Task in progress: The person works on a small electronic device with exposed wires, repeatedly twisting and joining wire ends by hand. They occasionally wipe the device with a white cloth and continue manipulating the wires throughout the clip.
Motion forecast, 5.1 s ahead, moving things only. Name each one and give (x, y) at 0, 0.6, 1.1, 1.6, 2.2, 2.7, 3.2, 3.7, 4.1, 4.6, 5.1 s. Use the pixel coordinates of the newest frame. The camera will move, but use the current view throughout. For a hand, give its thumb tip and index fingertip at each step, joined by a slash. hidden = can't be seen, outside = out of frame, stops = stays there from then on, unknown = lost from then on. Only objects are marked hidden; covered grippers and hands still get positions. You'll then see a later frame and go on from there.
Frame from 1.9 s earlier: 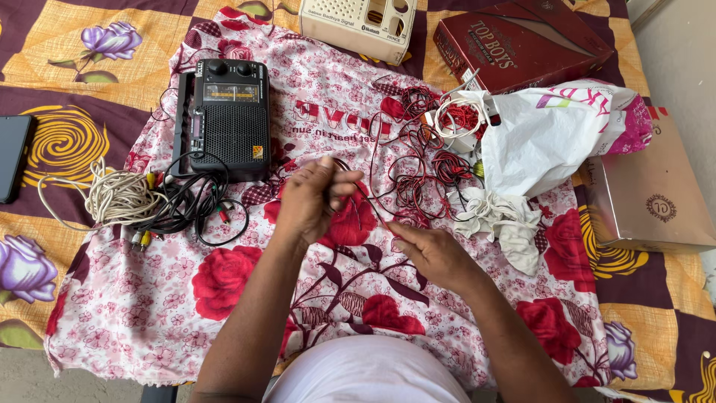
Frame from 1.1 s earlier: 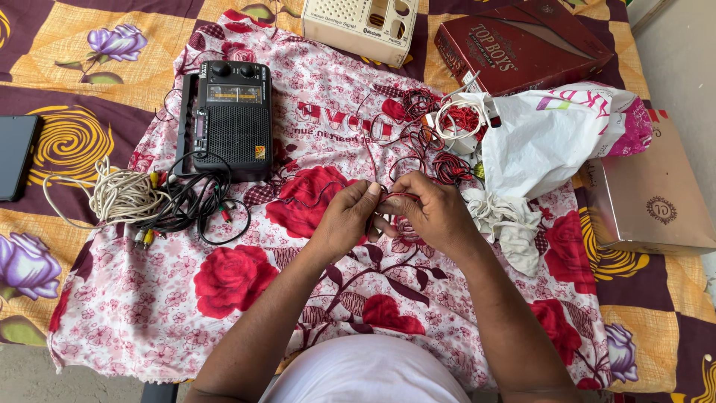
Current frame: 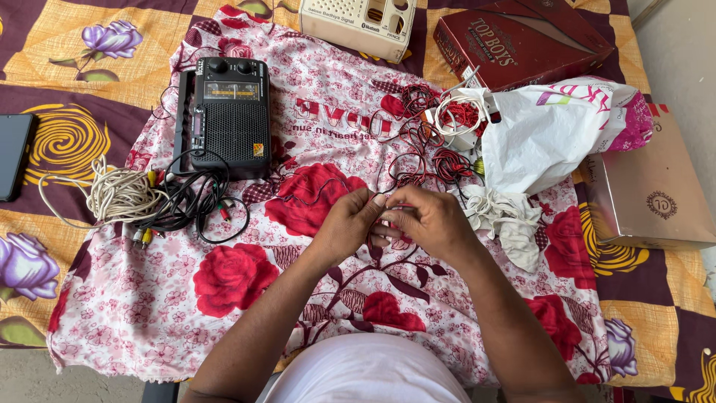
coiled red and black cable: (384, 216) (273, 167) (365, 208) (383, 217) (381, 214) (383, 222) (343, 191) (370, 204) (393, 225) (383, 220) (384, 224)
left hand: (381, 195)/(385, 209) (240, 132)/(252, 154) (364, 186)/(365, 204) (369, 186)/(370, 205) (373, 189)/(373, 194) (371, 191)/(376, 202) (338, 171)/(340, 177) (374, 194)/(371, 198) (389, 210)/(389, 222) (385, 200)/(385, 205) (386, 195)/(383, 201)
right hand: (385, 214)/(389, 205) (458, 213)/(449, 208) (398, 202)/(404, 165) (389, 203)/(381, 195) (390, 212)/(387, 195) (396, 209)/(388, 191) (414, 221)/(408, 210) (370, 240)/(372, 236) (401, 202)/(398, 195) (387, 222)/(382, 191) (394, 217)/(398, 192)

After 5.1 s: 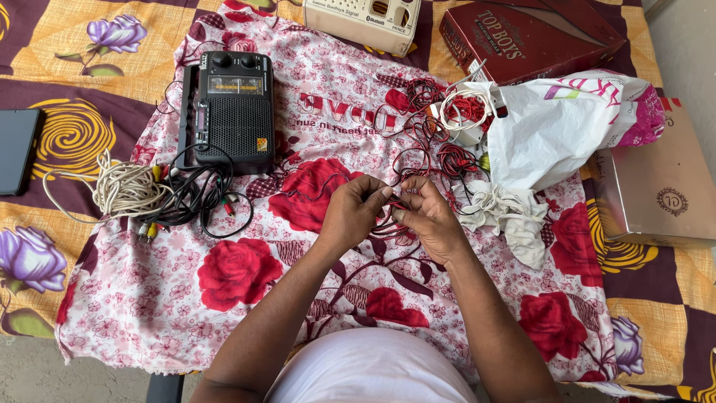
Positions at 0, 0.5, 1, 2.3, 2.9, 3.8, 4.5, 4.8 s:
left hand: (390, 190)/(386, 196) (390, 189)/(383, 208) (406, 215)/(395, 206) (399, 213)/(394, 190) (391, 201)/(389, 182) (391, 198)/(388, 175) (379, 197)/(377, 182) (379, 197)/(382, 183)
right hand: (398, 213)/(403, 187) (391, 214)/(393, 205) (412, 194)/(412, 189) (406, 210)/(405, 202) (412, 215)/(401, 200) (399, 189)/(398, 189) (393, 197)/(389, 190) (393, 198)/(395, 187)

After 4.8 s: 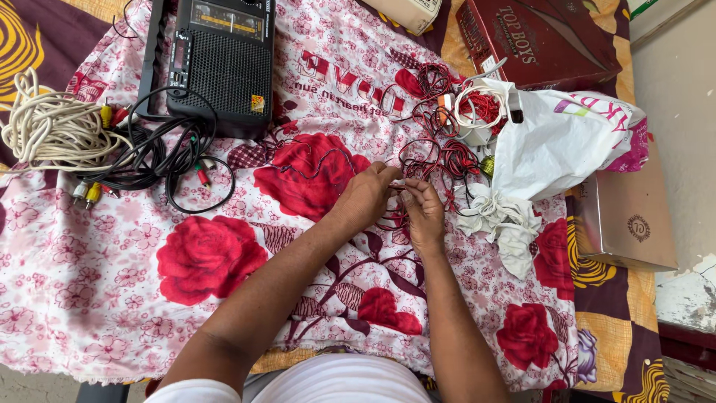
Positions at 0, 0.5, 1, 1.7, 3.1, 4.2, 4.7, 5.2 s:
coiled red and black cable: (394, 210) (393, 214) (394, 213) (392, 217) (390, 216) (389, 217) (389, 216) (303, 130)
left hand: (392, 191)/(397, 175) (393, 197)/(392, 184) (399, 198)/(392, 190) (398, 192)/(395, 188) (395, 191)/(391, 192) (391, 205)/(390, 195) (395, 205)/(397, 194) (294, 117)/(287, 114)
right hand: (403, 193)/(405, 181) (404, 193)/(402, 187) (404, 193)/(403, 187) (399, 203)/(402, 194) (400, 202)/(404, 195) (398, 206)/(401, 200) (405, 203)/(407, 196) (415, 195)/(413, 190)

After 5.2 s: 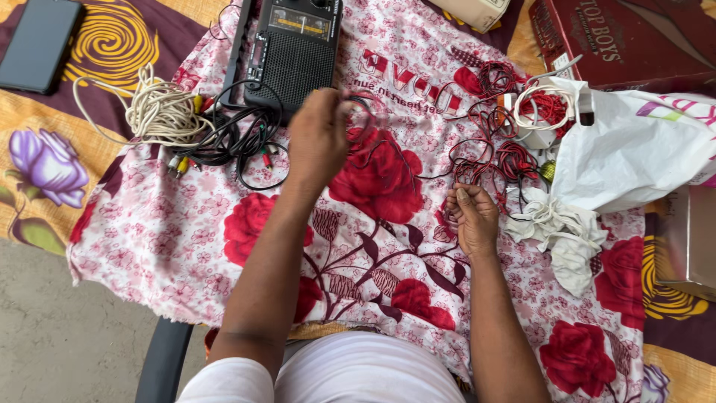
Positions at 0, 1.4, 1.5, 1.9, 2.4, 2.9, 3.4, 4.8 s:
coiled red and black cable: (354, 118) (198, 166) stops
thin red and black wire: (472, 171) (462, 186) (451, 190) (449, 181) (455, 202) (457, 206) (455, 202) (448, 171)
left hand: (346, 104)/(340, 101) (450, 184)/(452, 191) (447, 185)/(446, 192) (443, 175)/(448, 173) (456, 188)/(456, 191) (457, 191)/(461, 187) (457, 192)/(461, 191) (443, 169)/(441, 169)
right hand: (461, 191)/(460, 187) (460, 207)/(465, 200) (447, 216)/(451, 206) (509, 187)/(517, 173) (459, 198)/(467, 184) (463, 201)/(471, 191) (461, 200)/(460, 182) (473, 195)/(469, 187)

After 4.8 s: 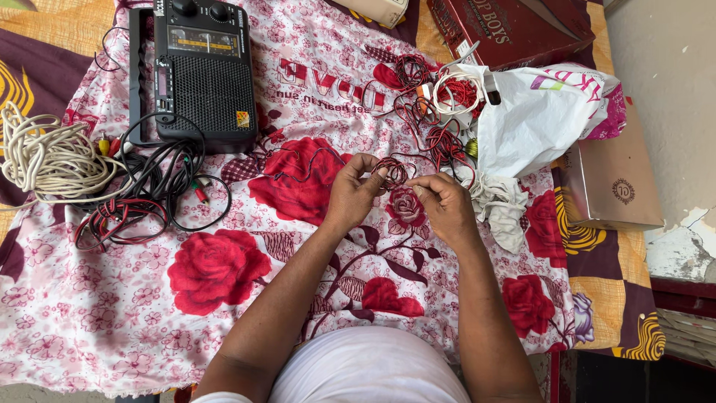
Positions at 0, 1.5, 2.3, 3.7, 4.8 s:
thin red and black wire: (390, 174) (403, 199) (496, 185) (469, 179) (448, 186)
left hand: (384, 171)/(382, 171) (388, 177)/(387, 171) (330, 144)/(333, 157) (333, 140)/(350, 150) (396, 199)/(388, 144)
right hand: (417, 190)/(412, 184) (416, 195)/(419, 187) (516, 183)/(514, 180) (477, 185)/(482, 180) (468, 191)/(470, 184)

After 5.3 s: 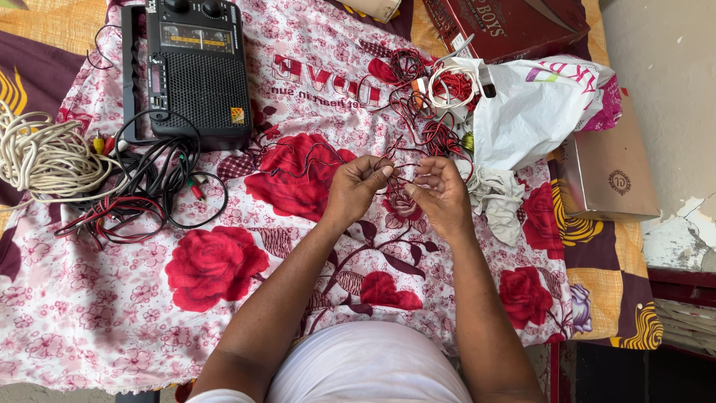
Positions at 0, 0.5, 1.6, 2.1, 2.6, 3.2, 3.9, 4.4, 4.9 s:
thin red and black wire: (405, 175) (399, 162) (404, 152) (416, 91) (453, 121) (368, 141) (380, 132) (381, 148) (371, 144)
white cloth: (499, 199) (499, 199) (499, 199) (499, 199) (499, 199) (488, 190) (405, 188) (425, 213) (435, 171)
left hand: (388, 171)/(391, 170) (332, 137)/(341, 135) (312, 101)/(325, 113) unknown
right hand: (408, 188)/(417, 170) (472, 168)/(472, 166) (478, 178)/(471, 177) (521, 182)/(512, 179) (495, 138)/(505, 96) (497, 198)/(504, 182) (409, 210)/(415, 184) (416, 222)/(412, 211) (428, 204)/(434, 171)

